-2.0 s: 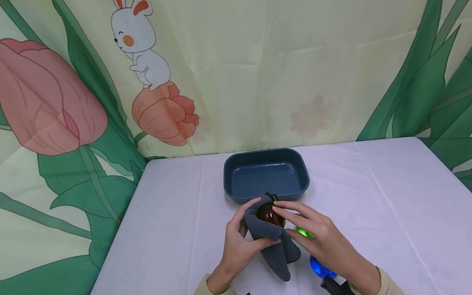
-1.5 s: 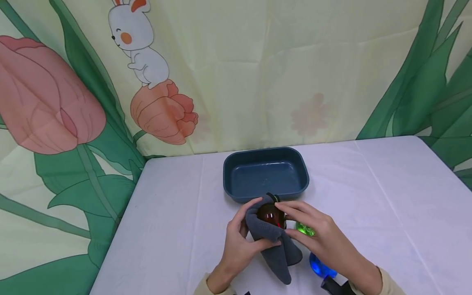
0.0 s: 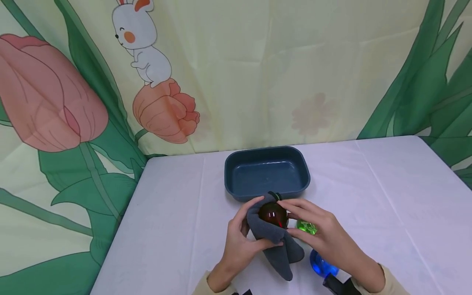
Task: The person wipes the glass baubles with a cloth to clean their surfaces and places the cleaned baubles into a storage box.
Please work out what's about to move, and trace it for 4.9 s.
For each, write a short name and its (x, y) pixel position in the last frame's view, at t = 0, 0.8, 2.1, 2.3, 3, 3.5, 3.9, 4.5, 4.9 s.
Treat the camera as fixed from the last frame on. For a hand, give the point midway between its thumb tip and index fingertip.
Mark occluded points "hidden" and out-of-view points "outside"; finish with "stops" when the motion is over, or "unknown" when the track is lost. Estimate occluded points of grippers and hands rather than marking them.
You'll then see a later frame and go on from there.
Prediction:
dark red glass bauble: (273, 216) (271, 215) (271, 215) (270, 214) (272, 216) (272, 214) (267, 208) (260, 182) (261, 176)
dark gray cloth: (272, 234) (271, 233) (270, 233) (270, 233) (270, 234) (271, 232) (264, 230) (250, 230) (252, 231)
left hand: (275, 218) (273, 216) (273, 216) (273, 216) (273, 216) (273, 216) (264, 213) (249, 218) (251, 220)
right hand: (285, 220) (284, 222) (284, 223) (282, 219) (284, 217) (277, 223) (272, 212) (262, 186) (262, 178)

